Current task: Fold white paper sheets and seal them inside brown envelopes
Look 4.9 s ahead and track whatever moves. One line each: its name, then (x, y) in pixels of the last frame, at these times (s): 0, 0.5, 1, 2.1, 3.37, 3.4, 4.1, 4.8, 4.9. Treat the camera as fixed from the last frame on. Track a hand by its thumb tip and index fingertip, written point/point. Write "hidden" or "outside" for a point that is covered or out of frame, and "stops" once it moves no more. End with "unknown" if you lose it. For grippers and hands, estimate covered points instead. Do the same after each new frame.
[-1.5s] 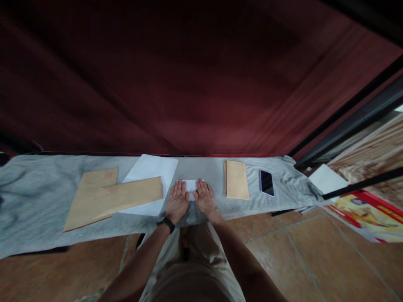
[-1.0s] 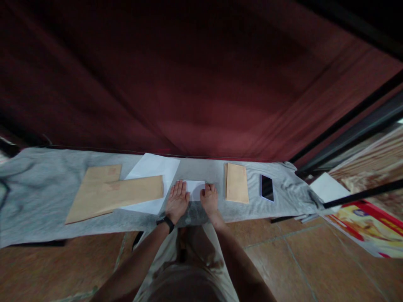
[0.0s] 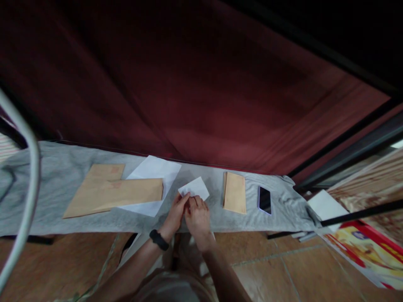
folded white paper: (194, 190) (190, 200) (189, 196) (188, 200) (189, 197) (189, 197) (191, 200) stops
left hand: (187, 195)/(190, 189) (180, 197)/(182, 186) (191, 207)/(190, 196) (185, 207)/(184, 197) (186, 209)/(188, 200) (186, 208)/(188, 198) (190, 210)/(189, 197) stops
right hand: (190, 204)/(187, 200) (194, 205)/(192, 197) (193, 207)/(192, 196) (194, 204)/(196, 194) (191, 203)/(188, 196) (190, 203)/(188, 196) (196, 206)/(202, 195) (203, 200)/(202, 202) (204, 201)/(203, 204)

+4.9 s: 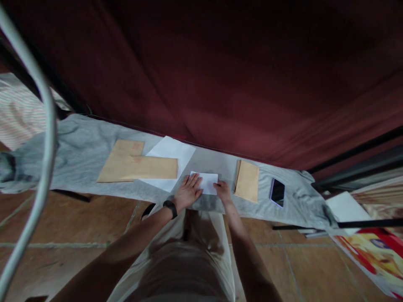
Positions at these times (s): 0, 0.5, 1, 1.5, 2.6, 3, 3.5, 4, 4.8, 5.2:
folded white paper: (205, 183) (207, 182) (207, 183) (206, 184) (213, 181) (204, 184) stops
left hand: (201, 191)/(202, 180) (203, 195)/(205, 184) (200, 189)/(201, 177) (197, 186)/(197, 176) (205, 185)/(203, 182) (198, 177)/(195, 173) (194, 179)/(196, 168) (207, 191)/(207, 179) (203, 195)/(207, 184) (203, 195)/(207, 184)
right hand: (215, 184)/(213, 187) (212, 185)/(215, 177) (211, 192)/(215, 182) (211, 192)/(218, 183) (218, 185)/(215, 183) (219, 186)/(218, 189) (212, 188)/(211, 180) (208, 190)/(209, 180) (214, 192)/(218, 182) (211, 193)/(214, 183)

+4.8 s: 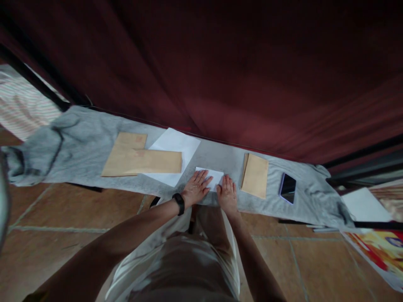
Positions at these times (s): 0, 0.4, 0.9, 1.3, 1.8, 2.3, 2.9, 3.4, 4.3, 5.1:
folded white paper: (210, 179) (210, 178) (210, 179) (211, 178) (216, 170) (211, 177) (213, 181) (214, 177) (210, 179) (211, 180)
left hand: (208, 189)/(212, 178) (208, 189)/(212, 178) (208, 188)/(212, 178) (208, 189)/(210, 177) (211, 182)/(217, 171) (209, 177)/(209, 174) (197, 180)/(198, 174) (208, 183)/(210, 174) (167, 174)/(168, 152) (166, 175)/(171, 152)
right hand: (219, 187)/(223, 177) (216, 188)/(219, 177) (222, 182)/(221, 180) (221, 182)/(219, 186) (229, 176)/(222, 178) (223, 183)/(223, 182) (227, 180)/(225, 177) (212, 187)/(213, 176) (212, 187)/(217, 176) (213, 187)/(217, 176)

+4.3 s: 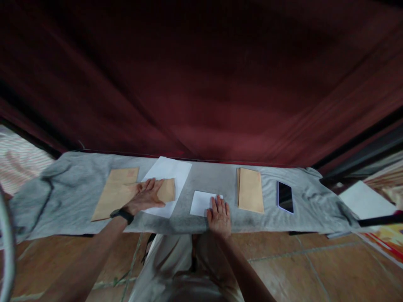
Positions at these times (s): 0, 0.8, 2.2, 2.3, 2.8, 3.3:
brown envelope: (147, 192) (150, 194) (187, 224) (187, 226) (192, 237) (191, 236)
left hand: (162, 205)/(162, 182) (160, 207)/(164, 182) (193, 241)/(192, 206) (191, 244)/(191, 208) (195, 249)/(191, 214) (193, 244)/(197, 228)
right hand: (210, 211)/(213, 198) (210, 210)/(213, 198) (207, 219)/(204, 225) (206, 223)/(203, 228) (206, 238)/(200, 241) (210, 244)/(201, 245)

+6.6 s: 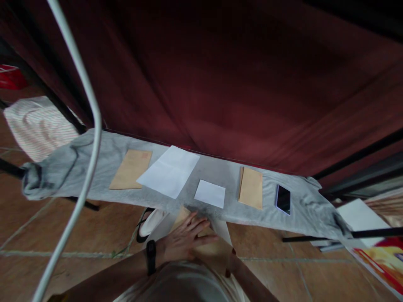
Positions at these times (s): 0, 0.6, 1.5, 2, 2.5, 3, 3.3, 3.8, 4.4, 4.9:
folded white paper: (210, 194) (210, 194) (210, 194) (210, 194) (210, 194) (210, 193) (210, 192) (223, 187) (219, 195) (217, 197)
brown envelope: (203, 241) (199, 242) (194, 209) (185, 202) (190, 195) (170, 191) (172, 190) stops
left hand: (197, 255)/(215, 238) (195, 261)/(211, 240) (190, 217)/(193, 194) (192, 214)/(187, 188) (191, 208)/(183, 177) (170, 201)/(176, 178) (171, 200)/(178, 178) (174, 197)/(175, 178) (176, 196)/(176, 178) (175, 197)/(179, 179)
right hand: (197, 251)/(182, 233) (192, 259)/(178, 236) (231, 214)/(224, 211) (226, 204)/(222, 199) (229, 205)/(226, 200) (218, 199)/(225, 195) (218, 199)/(223, 195) (233, 198)/(231, 200) (235, 206)/(231, 206) (236, 203)/(232, 209)

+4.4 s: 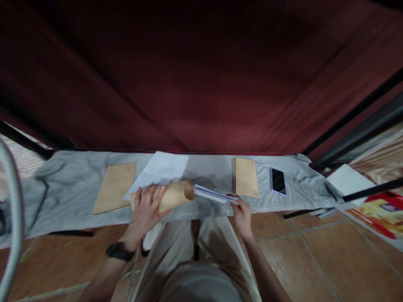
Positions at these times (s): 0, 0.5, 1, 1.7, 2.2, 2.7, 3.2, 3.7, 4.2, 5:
folded white paper: (213, 194) (210, 197) (212, 203) (215, 201) (209, 206) (212, 204) (213, 202) (206, 206) (211, 208) hidden
brown envelope: (165, 197) (163, 199) (166, 201) (175, 204) (184, 204) (190, 205) (194, 205) (189, 209) stops
left hand: (168, 206)/(164, 187) (168, 207)/(166, 188) (169, 208)/(170, 190) (176, 215)/(178, 192) (184, 214)/(186, 193) (187, 214)/(190, 195) (192, 217)/(195, 195) (198, 222)/(192, 197) (196, 218)/(199, 198) (197, 217)/(206, 196)
right hand: (231, 202)/(227, 203) (230, 199)/(227, 206) (231, 203)/(223, 206) (228, 199)/(227, 207) (215, 207)/(214, 216) (216, 202)/(212, 209) (217, 202)/(212, 208) (209, 213)/(204, 221) (216, 213)/(211, 208) (216, 212)/(212, 210)

